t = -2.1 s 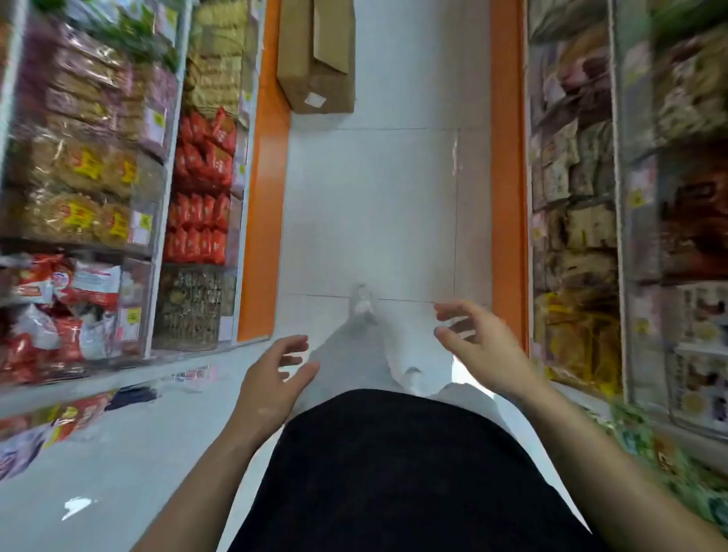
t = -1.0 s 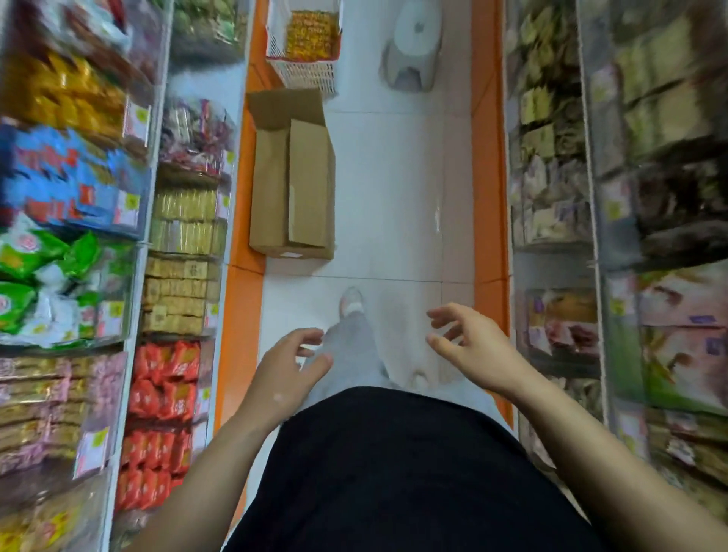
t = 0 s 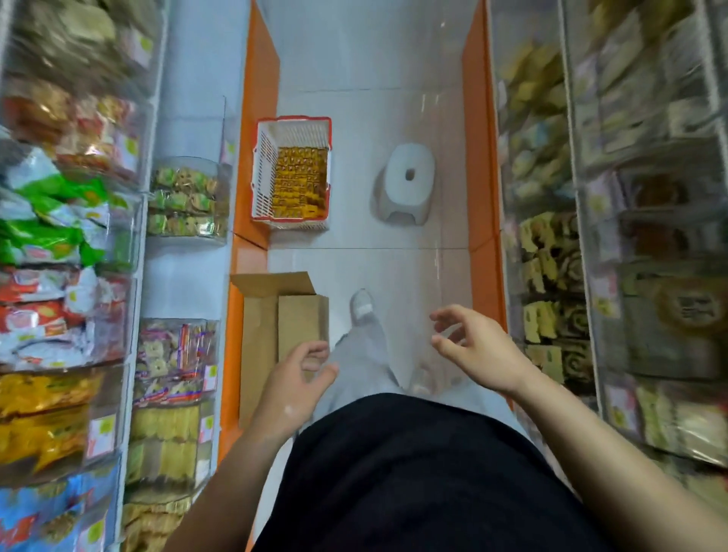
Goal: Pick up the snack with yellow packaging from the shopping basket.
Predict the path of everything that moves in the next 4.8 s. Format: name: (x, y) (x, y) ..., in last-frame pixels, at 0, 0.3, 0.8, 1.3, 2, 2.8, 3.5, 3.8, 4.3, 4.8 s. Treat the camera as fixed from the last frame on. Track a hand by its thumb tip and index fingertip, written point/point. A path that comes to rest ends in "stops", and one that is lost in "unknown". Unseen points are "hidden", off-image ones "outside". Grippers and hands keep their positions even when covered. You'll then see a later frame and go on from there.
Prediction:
yellow snack packet: hidden hidden hidden hidden hidden (279, 209) (271, 192) (286, 193) (285, 192) (277, 197)
left hand: (335, 364)/(329, 346) (356, 211)/(350, 199) (392, 64)/(381, 58) outside (256, 100)/(252, 108) (282, 204)/(272, 210) (274, 198)/(262, 201) (279, 189)/(274, 192) (277, 189)/(275, 197) (274, 190)/(272, 200)
right hand: (433, 336)/(430, 316) (450, 240)/(452, 225) (480, 58)/(477, 56) outside (263, 47)/(260, 55) (288, 205)/(269, 203) (275, 189)/(262, 185) (275, 184)/(271, 185) (279, 172)/(280, 176) (285, 184)/(280, 185)

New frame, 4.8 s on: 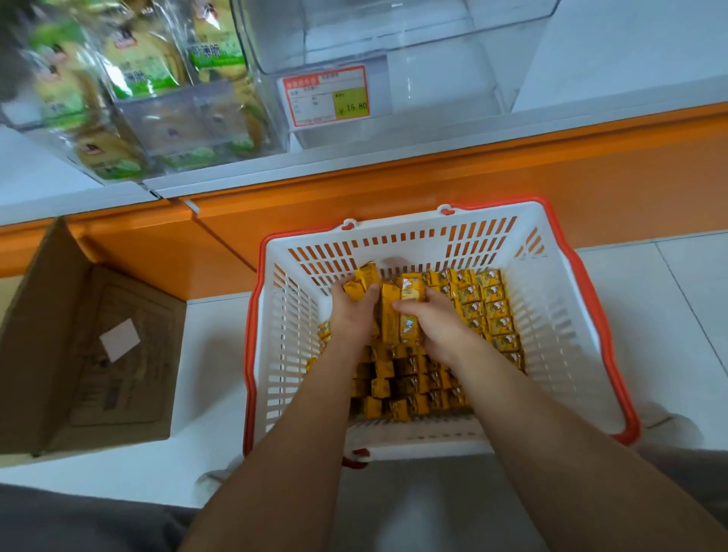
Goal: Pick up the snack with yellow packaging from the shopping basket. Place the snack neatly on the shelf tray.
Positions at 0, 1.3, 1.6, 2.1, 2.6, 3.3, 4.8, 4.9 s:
yellow snack packet: (412, 307) (350, 103) (336, 71) outside outside outside outside outside
yellow snack packet: hidden (244, 97) (198, 9) outside outside outside outside outside
yellow snack packet: hidden (212, 127) (166, 50) outside outside outside outside outside
yellow snack packet: (361, 290) (159, 137) (102, 65) outside outside outside outside outside
left hand: (372, 281)/(354, 278) (260, 66)/(240, 58) (215, 2)/outside outside outside outside outside outside
right hand: (388, 304)/(389, 293) (272, 31)/(275, 44) outside outside outside outside outside outside

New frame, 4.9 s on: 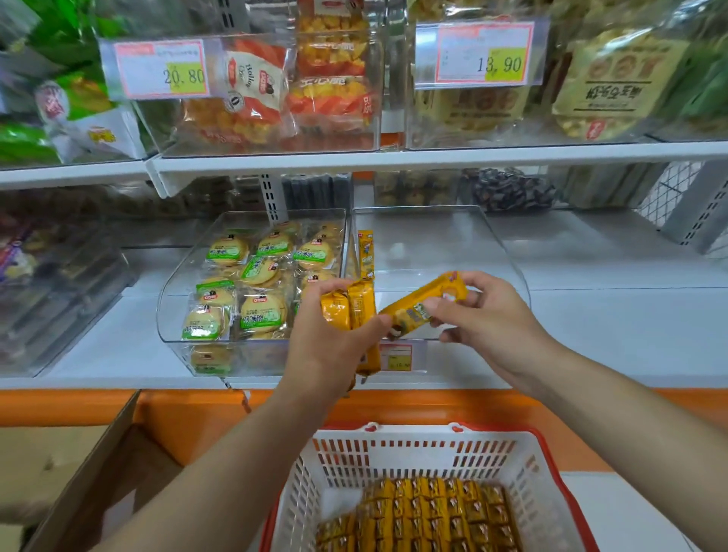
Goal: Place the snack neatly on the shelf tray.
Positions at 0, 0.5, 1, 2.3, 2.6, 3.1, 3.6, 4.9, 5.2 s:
yellow snack packet: (423, 303) (410, 275) (385, 250) stops
yellow snack packet: (364, 323) (337, 312) (321, 301) (380, 301) (401, 291) (420, 267) (402, 251) stops
yellow snack packet: (336, 314) (305, 306) (288, 302) (340, 318) (340, 324) (333, 330) (324, 314) (394, 327) (404, 308)
left hand: (389, 315)/(357, 283) (355, 295)/(326, 273) (327, 286)/(310, 273) (378, 291)/(365, 273) (376, 299)/(365, 269) (358, 306)/(351, 275) (337, 295)/(323, 273) (386, 297)/(416, 304) (408, 316)/(398, 294)
right hand: (424, 303)/(432, 280) (410, 268)/(419, 242) (383, 245)/(386, 230) (393, 327)/(385, 299) (428, 290)/(427, 276) (426, 255)/(431, 239) (400, 244)/(402, 229) (420, 300)/(415, 275) (435, 284)/(419, 280)

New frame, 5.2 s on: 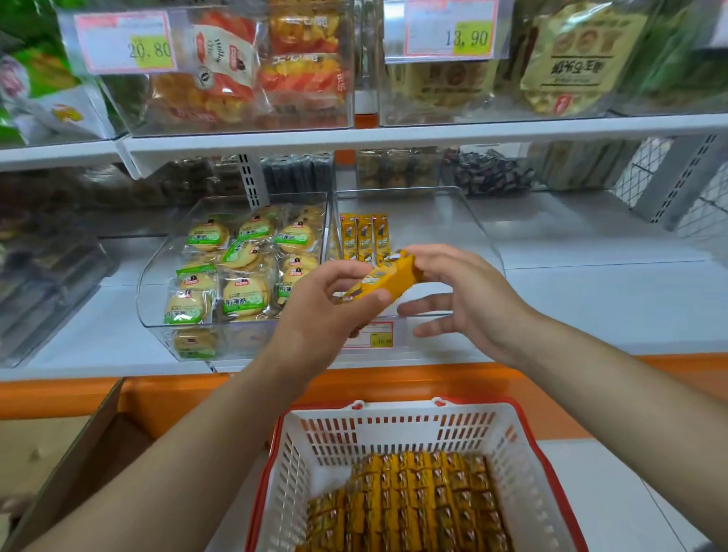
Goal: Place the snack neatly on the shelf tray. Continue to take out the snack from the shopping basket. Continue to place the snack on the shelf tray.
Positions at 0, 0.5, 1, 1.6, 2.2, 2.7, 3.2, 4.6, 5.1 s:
yellow snack packet: (381, 282) (366, 282) (386, 256) (396, 239) stops
yellow snack packet: hidden hidden hidden hidden hidden hidden hidden (425, 448) (458, 384)
yellow snack packet: hidden hidden hidden hidden hidden hidden hidden (401, 450) (419, 390)
yellow snack packet: hidden hidden hidden hidden hidden hidden (374, 475) (383, 428) (391, 359)
left hand: (385, 290)/(376, 270) (367, 281)/(350, 258) (336, 259)/(328, 237) (361, 315)/(325, 269) (342, 302)/(325, 275) (368, 496)/(361, 479) (376, 496)/(369, 451) (421, 424)/(389, 417) (468, 370)/(444, 365)
right hand: (411, 258)/(396, 255) (392, 286)/(388, 285) (385, 262)/(387, 225) (398, 241)/(402, 215) (398, 280)/(405, 268) (405, 473)/(403, 460) (383, 495)/(387, 450) (428, 408)/(413, 415) (458, 324)/(432, 355)

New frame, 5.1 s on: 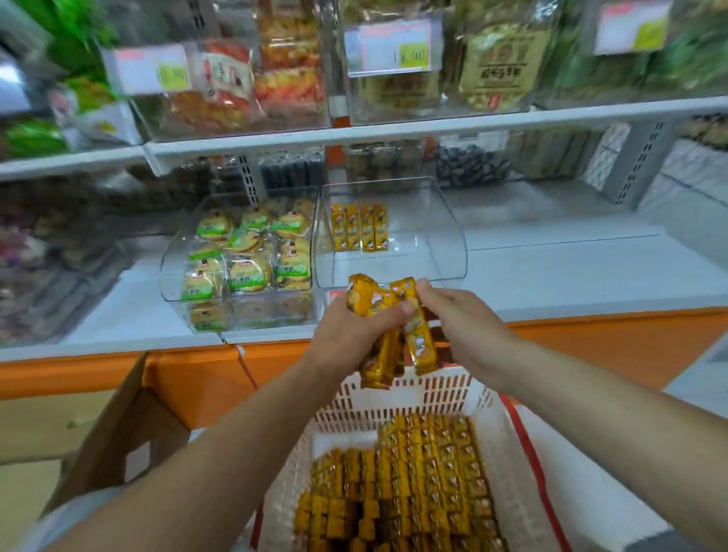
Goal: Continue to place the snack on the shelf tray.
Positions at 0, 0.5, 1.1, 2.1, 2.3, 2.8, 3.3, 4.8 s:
yellow snack packet: (415, 326) (418, 278) (412, 232) (394, 226) stops
yellow snack packet: (384, 330) (349, 283) (321, 264) (305, 248) (322, 255) (367, 262) (381, 262) (408, 224)
yellow snack packet: hidden hidden hidden hidden hidden (342, 276) (336, 277) (314, 265)
yellow snack packet: (363, 307) (332, 267) (302, 250) (288, 231) (303, 239) (320, 251) (309, 254) (294, 245)
left hand: (418, 309)/(403, 310) (372, 269)/(358, 258) (342, 258)/(325, 242) (323, 240)/(309, 231) (343, 242)/(324, 238) (347, 238)/(358, 248) (344, 238)/(334, 250) (324, 243)/(309, 240)
right hand: (414, 279)/(396, 305) (419, 267)/(403, 258) (402, 235)/(419, 213) (394, 218)/(399, 195) (371, 237)/(371, 224) (370, 277)/(372, 242) (385, 264)/(366, 242) (412, 216)/(411, 198)

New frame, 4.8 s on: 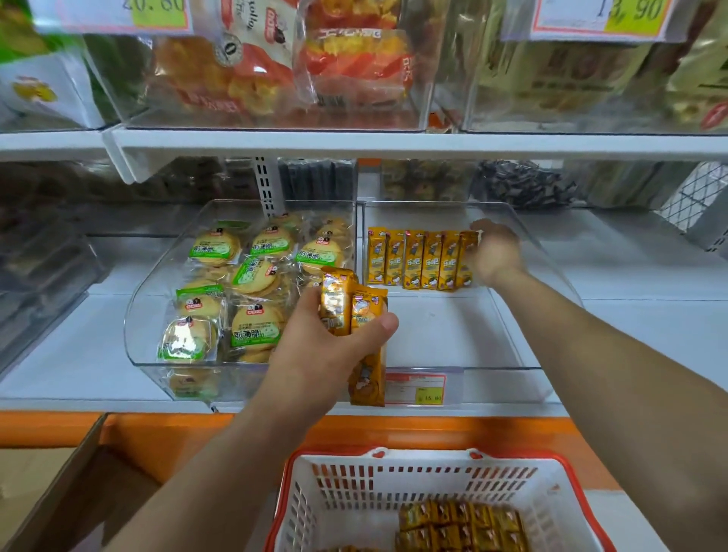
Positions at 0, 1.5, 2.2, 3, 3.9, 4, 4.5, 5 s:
yellow snack packet: (466, 258) (486, 254) stops
yellow snack packet: (367, 345) (517, 296) (489, 248) (528, 247) stops
yellow snack packet: (336, 305) (436, 324) (429, 280) (552, 339) (616, 264) (609, 274) (626, 254) (512, 211)
left hand: (392, 316)/(354, 290) (468, 345)/(447, 303) (446, 301)/(422, 255) (563, 385)/(541, 336) (588, 251)/(572, 248) (596, 261)/(588, 242) (481, 257)/(477, 228) (472, 245)/(472, 228)
right hand: (475, 249)/(474, 225) (531, 290)/(542, 259) (493, 244)/(486, 228) (561, 320)/(554, 282) (633, 272)/(652, 272) (612, 284)/(633, 267) (622, 253)/(636, 224) (511, 220)/(510, 189)

